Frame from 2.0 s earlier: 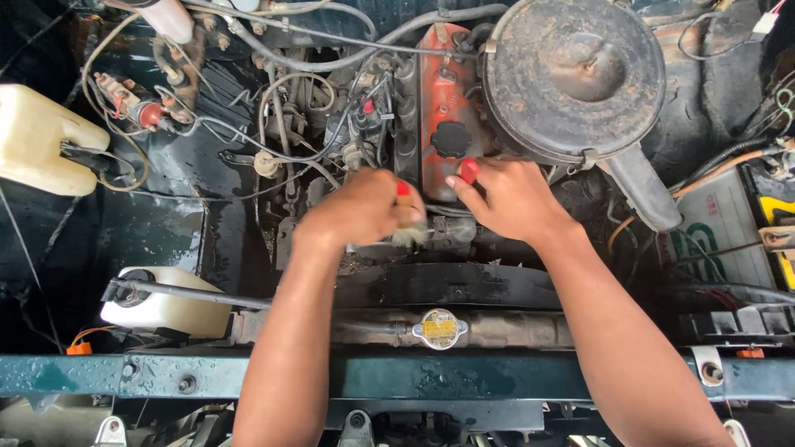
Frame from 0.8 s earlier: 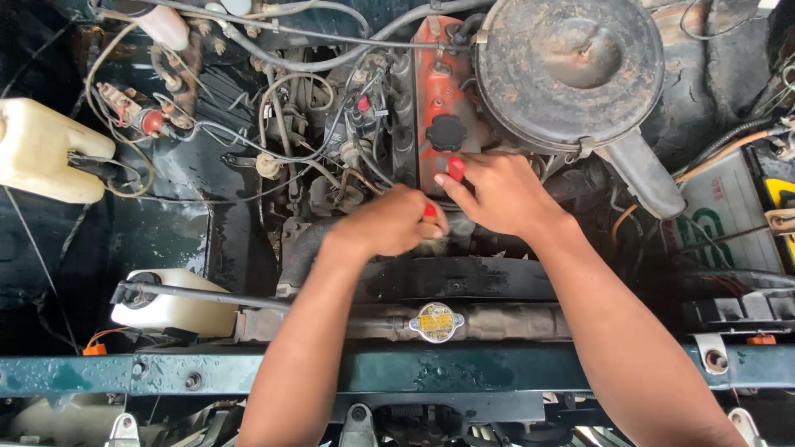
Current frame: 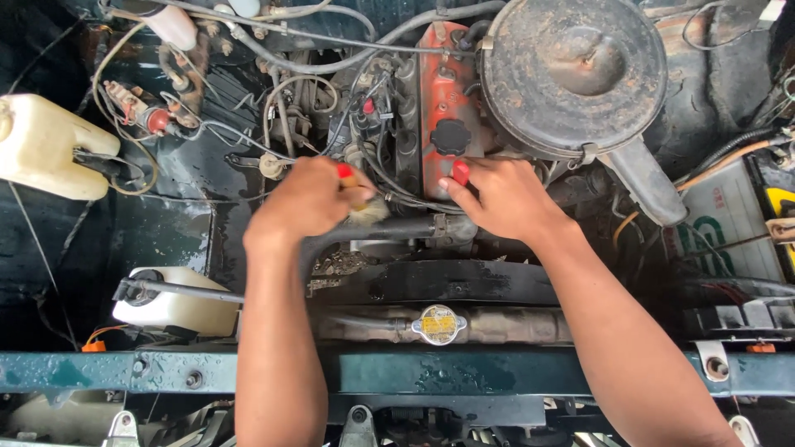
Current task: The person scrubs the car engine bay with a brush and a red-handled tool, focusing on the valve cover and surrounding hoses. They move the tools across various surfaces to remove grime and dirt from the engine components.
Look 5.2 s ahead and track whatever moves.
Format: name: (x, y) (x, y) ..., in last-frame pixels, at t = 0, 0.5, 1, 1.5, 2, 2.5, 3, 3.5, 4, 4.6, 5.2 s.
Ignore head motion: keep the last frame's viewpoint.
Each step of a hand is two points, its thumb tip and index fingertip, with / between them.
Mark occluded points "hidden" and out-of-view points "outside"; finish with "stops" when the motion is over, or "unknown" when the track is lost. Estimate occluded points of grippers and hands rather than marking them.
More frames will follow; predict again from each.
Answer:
yellow-handled brush with red tip and pale bristles: (356, 195) (364, 198) (374, 206) (402, 212) (427, 218) (392, 161) (410, 163) (418, 146) (413, 144) (413, 139) (410, 119)
red-handled brush with black bristles: (460, 175) (465, 174) (459, 175) (458, 172) (462, 174) (450, 190) (446, 194) (475, 174) (495, 152) (466, 167) (438, 163)
left hand: (368, 202)/(365, 209) (383, 209)/(373, 218) (381, 211)/(378, 221) (413, 218)/(408, 224) (438, 213)/(432, 227) (406, 146)/(389, 172) (422, 154)/(401, 182) (425, 151)/(432, 138) (419, 151)/(423, 135) (419, 147)/(417, 130) (419, 128)/(412, 109)
right hand: (446, 181)/(464, 189) (449, 182)/(465, 186) (446, 183)/(462, 188) (445, 181)/(463, 185) (444, 179)/(464, 186) (440, 191)/(464, 208) (441, 192)/(465, 210) (462, 171)/(462, 167) (485, 158)/(486, 150) (459, 173)/(453, 160) (434, 157)/(439, 154)

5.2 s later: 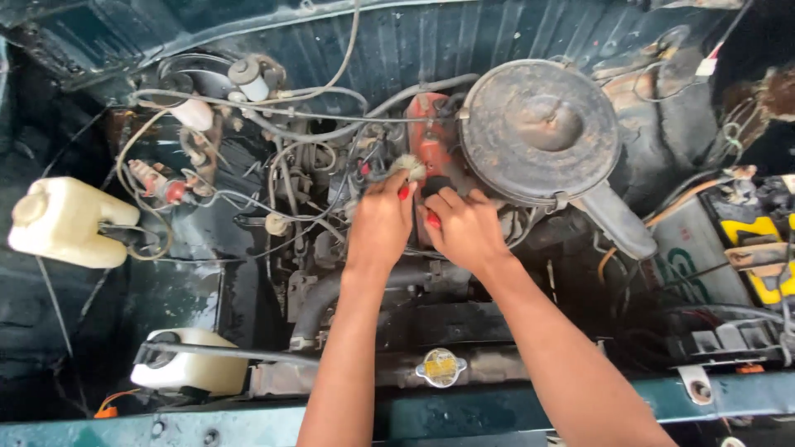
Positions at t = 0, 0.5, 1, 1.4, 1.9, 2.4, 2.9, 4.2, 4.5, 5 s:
yellow-handled brush with red tip and pale bristles: (406, 179) (429, 189) (426, 185) (411, 182) (400, 177) (399, 189) (411, 216) (369, 170) (371, 182) (375, 177)
red-handled brush with black bristles: (434, 215) (450, 212) (457, 208) (468, 204) (501, 187) (495, 191) (478, 213) (448, 230) (450, 229) (452, 222)
left hand: (415, 186)/(407, 169) (434, 194)/(431, 177) (430, 188)/(428, 177) (408, 181)/(410, 174) (403, 179)/(403, 170) (403, 186)/(403, 186) (417, 210)/(409, 226) (378, 177)/(379, 172) (374, 178)/(369, 185) (377, 176)/(374, 177)
right hand: (429, 210)/(434, 207) (437, 206)/(437, 209) (448, 207)/(451, 211) (463, 207)/(460, 203) (484, 194)/(502, 214) (491, 203)/(498, 219) (472, 210)/(474, 226) (440, 235)/(446, 242) (439, 234)/(444, 239) (446, 222)/(448, 221)

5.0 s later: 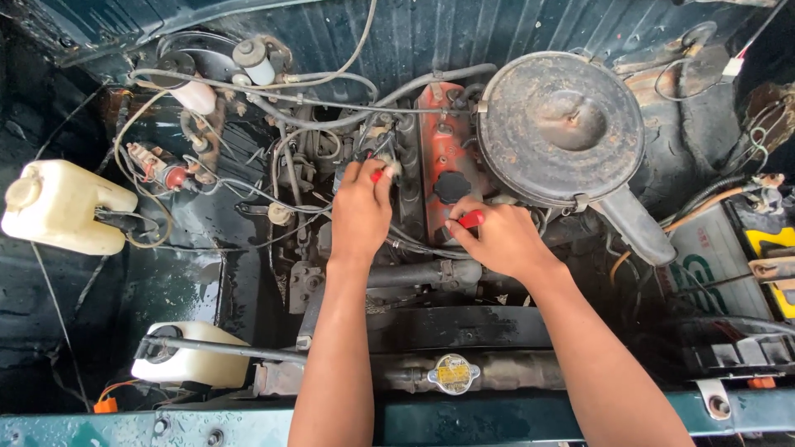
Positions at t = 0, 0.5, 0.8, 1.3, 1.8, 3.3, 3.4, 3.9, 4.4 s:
yellow-handled brush with red tip and pale bristles: (384, 173) (384, 183) (384, 185) (382, 182) (384, 182) (423, 191) (426, 191) (438, 191) (440, 184)
red-handled brush with black bristles: (463, 222) (462, 222) (459, 221) (430, 232) (429, 207) (473, 216) (475, 207) (475, 215) (482, 222)
left hand: (386, 173)/(382, 173) (387, 177)/(378, 186) (387, 181)/(377, 192) (383, 177)/(373, 182) (386, 176)/(372, 171) (432, 190)/(430, 184) (432, 188)/(429, 185) (444, 188)/(436, 187) (443, 181)/(440, 174)
right hand: (457, 223)/(459, 221) (456, 223)/(456, 221) (451, 221)/(449, 217) (426, 230)/(420, 227) (427, 216)/(418, 206) (471, 210)/(466, 216) (470, 205)/(465, 208) (471, 208)/(475, 221) (473, 210)/(481, 224)

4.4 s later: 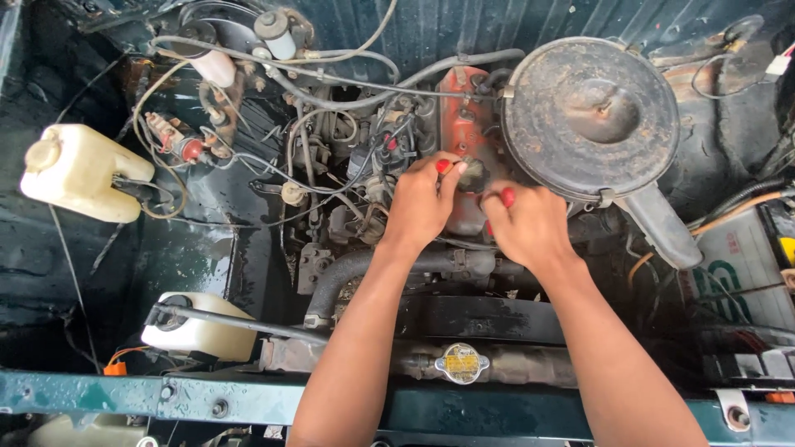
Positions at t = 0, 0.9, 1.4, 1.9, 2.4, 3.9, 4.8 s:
yellow-handled brush with red tip and pale bristles: (457, 169) (467, 208) (466, 206) (461, 203) (458, 199) (467, 218) (461, 196)
red-handled brush with black bristles: (498, 211) (510, 194) (506, 194) (509, 192) (510, 193) (516, 190) (506, 192)
left hand: (461, 166)/(458, 159) (470, 208)/(463, 208) (471, 203)/(466, 209) (467, 206)/(457, 211) (464, 198)/(465, 200) (475, 219)/(465, 219) (472, 201)/(467, 197)
right hand: (490, 198)/(497, 213) (498, 183)/(506, 199) (492, 185)/(504, 202) (497, 181)/(506, 199) (498, 181)/(506, 198) (502, 178)/(506, 191) (493, 183)/(499, 192)

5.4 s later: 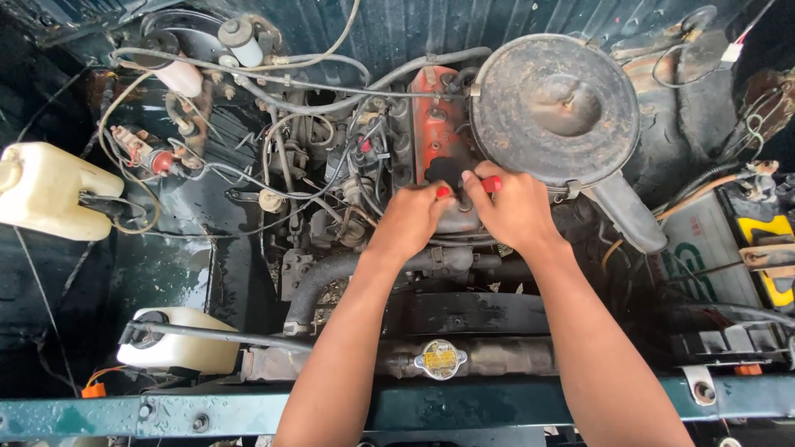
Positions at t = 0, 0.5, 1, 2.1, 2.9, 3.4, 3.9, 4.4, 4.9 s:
yellow-handled brush with red tip and pale bristles: (446, 200) (459, 212) (461, 221) (457, 220) (417, 177) (412, 179) (412, 183) stops
red-handled brush with black bristles: (484, 186) (487, 191) (486, 190) (474, 186) (487, 167) (484, 182) (498, 189) (474, 208) (475, 195)
left hand: (452, 200)/(454, 194) (461, 216)/(457, 210) (463, 225)/(463, 221) (455, 225)/(450, 224) (423, 175)/(410, 177) (418, 173)/(401, 183) (416, 175)/(402, 183) (418, 179)/(404, 190) (420, 179)/(406, 191)
right hand: (470, 180)/(478, 187) (468, 181)/(479, 196) (470, 180)/(483, 199) (458, 180)/(469, 191) (471, 170)/(474, 174) (474, 176)/(485, 199) (483, 183)/(486, 197) (468, 193)/(464, 215) (464, 199)/(482, 227)

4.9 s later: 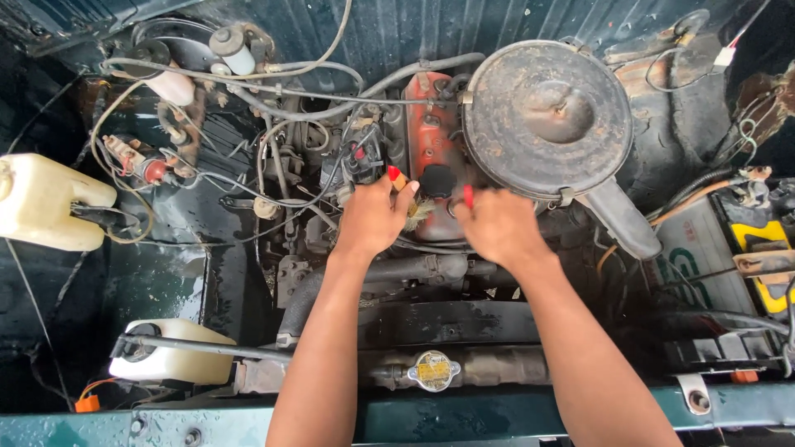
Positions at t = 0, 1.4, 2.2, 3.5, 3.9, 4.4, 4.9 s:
yellow-handled brush with red tip and pale bristles: (406, 194) (411, 193) (412, 189) (418, 187) (422, 192) (420, 177) (419, 199)
red-handled brush with black bristles: (467, 202) (454, 225) (449, 226) (472, 197) (471, 208) (488, 183) (487, 178)
left hand: (412, 187)/(399, 198) (421, 187)/(405, 200) (422, 185)/(406, 197) (428, 187)/(417, 187) (430, 192)/(422, 190) (427, 178)/(430, 174) (420, 195)/(423, 193)
right hand: (456, 206)/(474, 234) (439, 220)/(464, 245) (433, 214)/(439, 242) (459, 189)/(473, 211) (457, 195)/(467, 219) (490, 165)/(482, 193) (503, 161)/(487, 183)

